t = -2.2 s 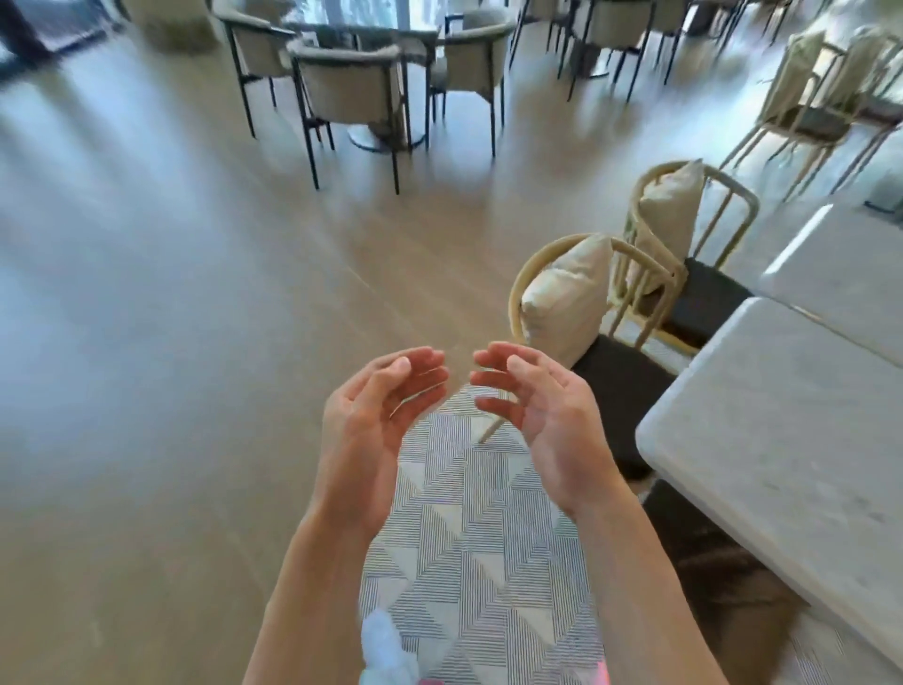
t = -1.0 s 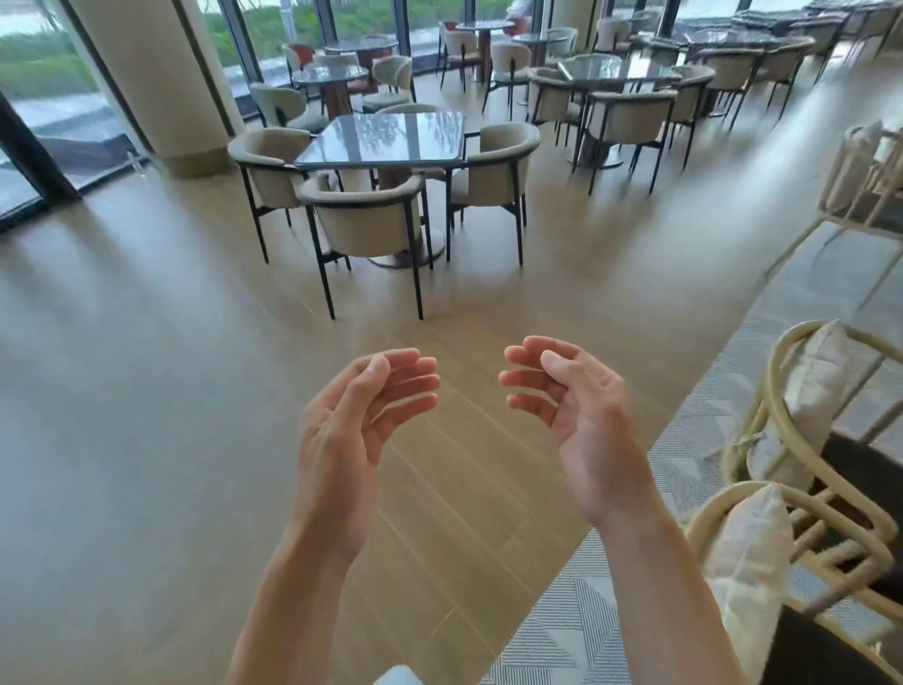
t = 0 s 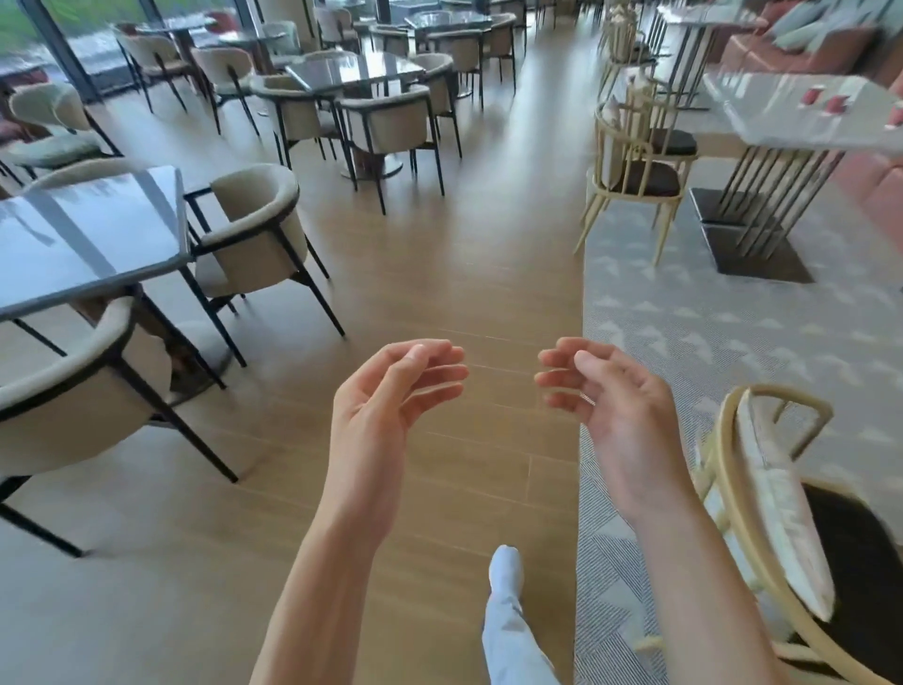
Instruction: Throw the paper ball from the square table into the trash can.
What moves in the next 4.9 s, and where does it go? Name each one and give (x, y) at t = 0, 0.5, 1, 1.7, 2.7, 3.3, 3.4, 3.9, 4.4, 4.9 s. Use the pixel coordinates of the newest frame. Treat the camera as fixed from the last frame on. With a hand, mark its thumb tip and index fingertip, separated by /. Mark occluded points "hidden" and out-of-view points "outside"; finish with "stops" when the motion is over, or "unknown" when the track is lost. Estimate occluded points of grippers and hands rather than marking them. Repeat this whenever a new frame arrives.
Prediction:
left hand: (415, 354)/(453, 353) (418, 107)/(437, 104) (416, 59)/(428, 60) outside outside outside outside outside outside outside
right hand: (576, 362)/(556, 353) (498, 120)/(486, 119) (457, 68)/(450, 68) (485, 7)/(480, 8) outside outside outside outside outside outside

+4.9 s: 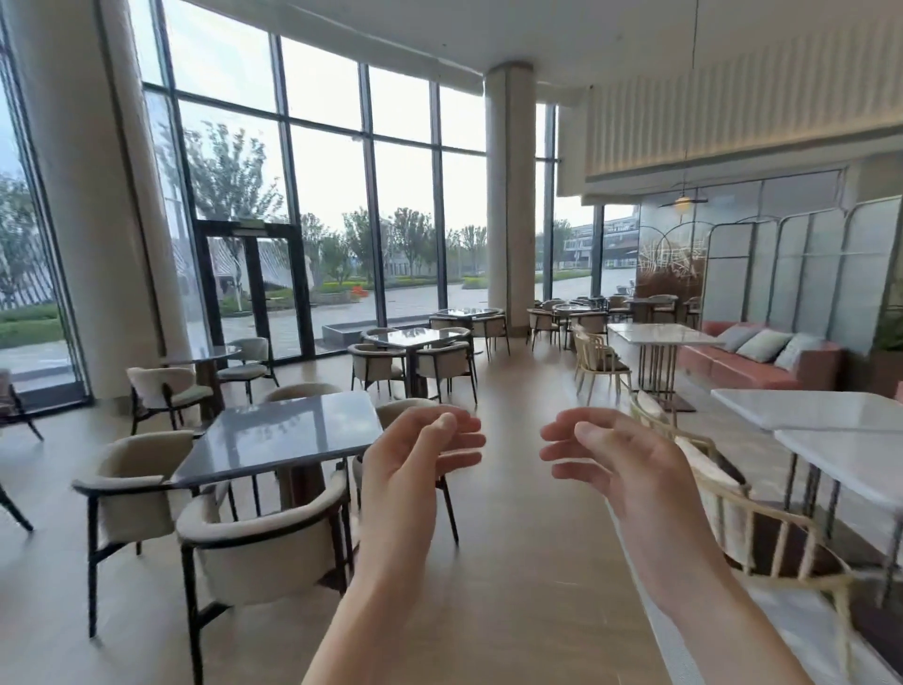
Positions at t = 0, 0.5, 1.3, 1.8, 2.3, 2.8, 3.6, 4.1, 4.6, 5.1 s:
left hand: (441, 422)/(470, 425) (486, 325)/(497, 327) (528, 300)/(533, 302) (530, 285)/(535, 286) (519, 280)/(523, 281) (515, 283)/(517, 284) (513, 280)/(515, 280) (502, 287)/(504, 287) stops
right hand: (578, 429)/(554, 430) (526, 331)/(518, 328) (548, 308)/(545, 306) (546, 291)/(542, 289) (529, 285)/(527, 284) (523, 287)/(521, 286) (523, 280)/(520, 279) (514, 289)/(512, 289) stops

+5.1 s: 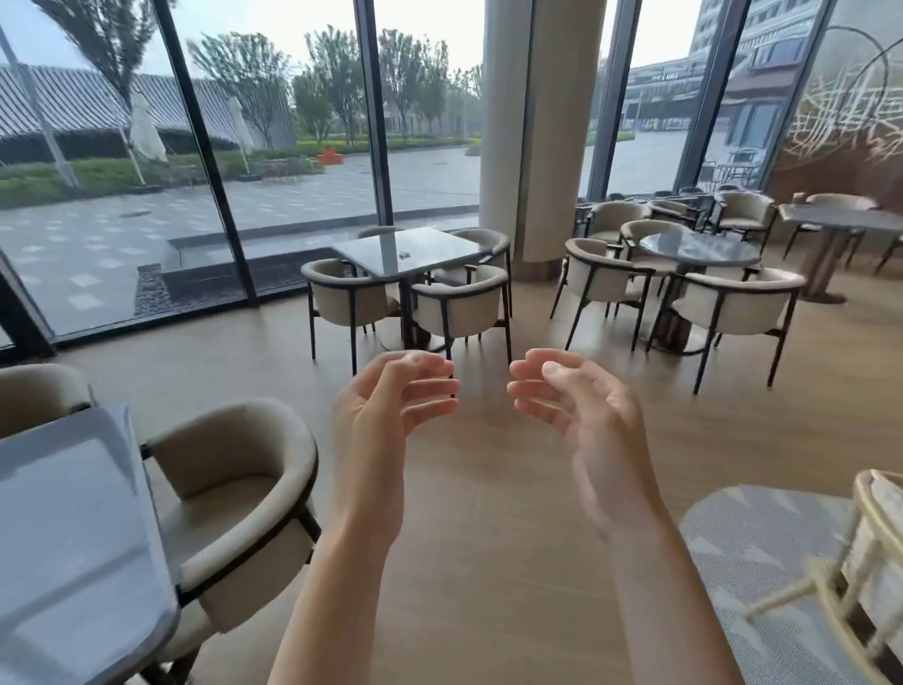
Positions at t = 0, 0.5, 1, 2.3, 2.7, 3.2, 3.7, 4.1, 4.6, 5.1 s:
white crumpled paper ball: (405, 253) (405, 253) (405, 253) (405, 253) (405, 253) (405, 253) (402, 256) (406, 257) (429, 246) (453, 244)
left hand: (419, 364)/(449, 368) (409, 258)/(422, 257) (378, 236)/(388, 236) (376, 207)/(380, 206) (382, 208)/(385, 207) (390, 227)/(393, 226) (398, 253)/(400, 255) (404, 248)/(405, 247) (425, 236)/(425, 234) (445, 232)/(446, 231)
right hand: (549, 372)/(523, 364) (468, 265)/(459, 264) (431, 241)/(424, 239) (395, 209)/(393, 210) (400, 211)/(398, 210) (403, 232)/(403, 229) (399, 255)/(403, 255) (403, 254)/(405, 257) (425, 242)/(427, 245) (449, 239)/(451, 241)

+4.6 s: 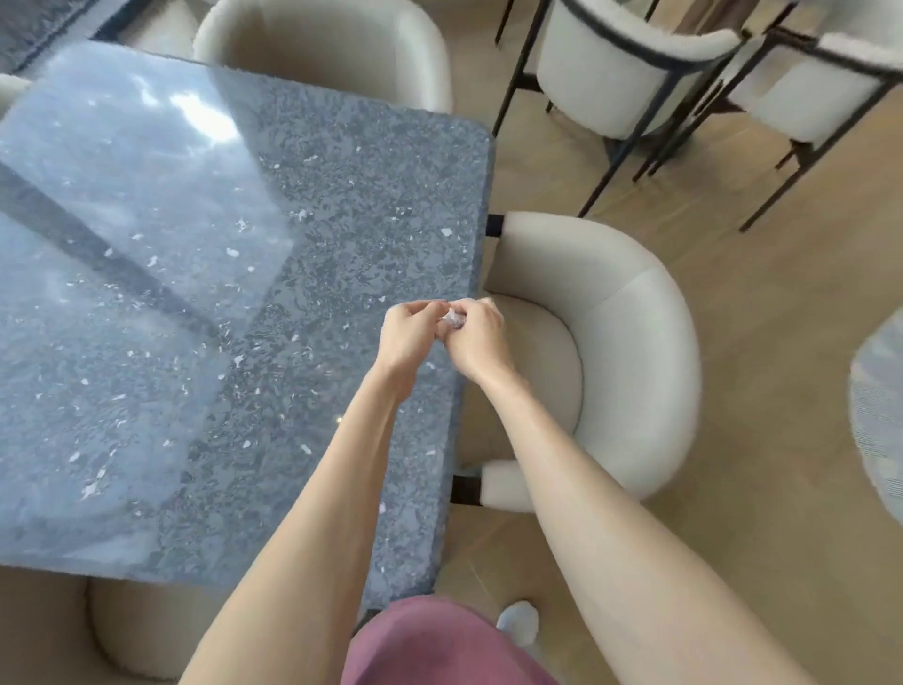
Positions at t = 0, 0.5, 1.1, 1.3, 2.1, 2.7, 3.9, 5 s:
white crumpled paper ball: (453, 319) (895, 489) outside outside hidden hidden hidden hidden
left hand: (447, 312)/(463, 316) outside outside outside outside unknown
right hand: (449, 329)/(443, 320) outside/(900, 491) outside outside unknown

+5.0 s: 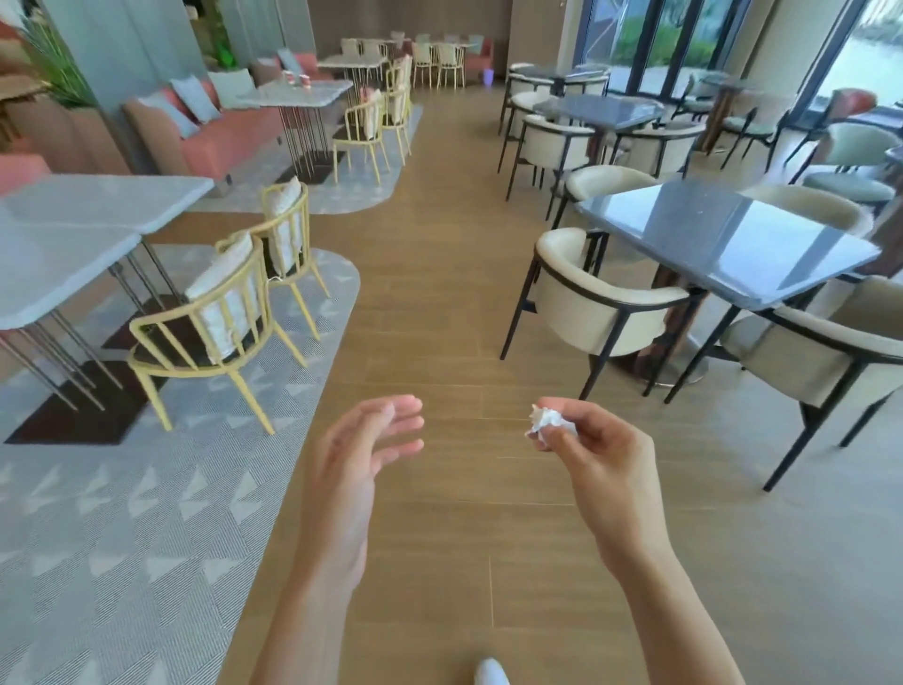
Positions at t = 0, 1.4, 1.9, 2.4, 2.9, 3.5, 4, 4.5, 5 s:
white crumpled paper ball: (550, 425) (446, 124) (461, 108) (464, 93) (469, 74) (468, 64) (454, 65) (451, 52) (456, 44)
left hand: (386, 410)/(412, 410) (390, 115)/(399, 116) (418, 99)/(425, 99) (428, 89)/(434, 89) (435, 67)/(440, 66) (445, 54)/(449, 56) (435, 55)/(438, 57) (433, 45)/(435, 46) (441, 40)/(442, 41)
right hand: (549, 431)/(533, 413) (446, 126)/(441, 119) (461, 111)/(458, 103) (464, 89)/(462, 91) (467, 74)/(468, 72) (467, 63)/(467, 62) (453, 65)/(453, 63) (450, 51)/(450, 51) (455, 44)/(455, 43)

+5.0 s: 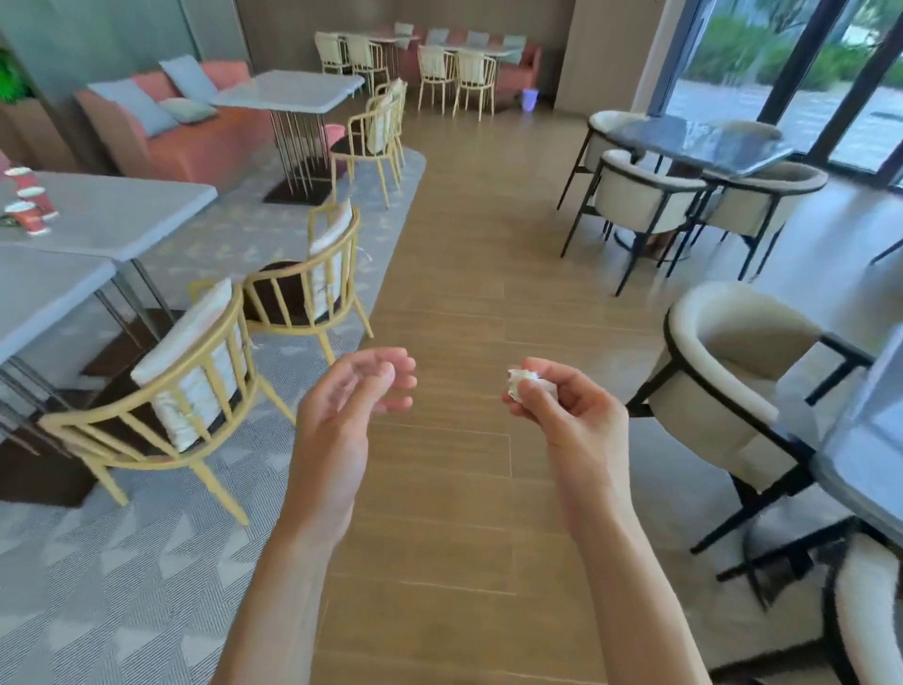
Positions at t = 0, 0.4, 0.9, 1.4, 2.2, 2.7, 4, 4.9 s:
white crumpled paper ball: (529, 386) (474, 269) (446, 156) (447, 111) (459, 76) (469, 71) (456, 41) (448, 24)
left hand: (386, 373)/(403, 367) (386, 253)/(398, 251) (379, 143)/(389, 143) (401, 91)/(406, 95) (429, 68)/(434, 66) (447, 56)/(450, 57) (438, 31)/(441, 31) (432, 19)/(434, 17)
right hand: (522, 383)/(521, 372) (470, 268)/(466, 262) (443, 155)/(442, 152) (446, 109)/(446, 107) (458, 76)/(457, 74) (468, 70)/(467, 69) (456, 40)/(455, 39) (448, 24)/(448, 23)

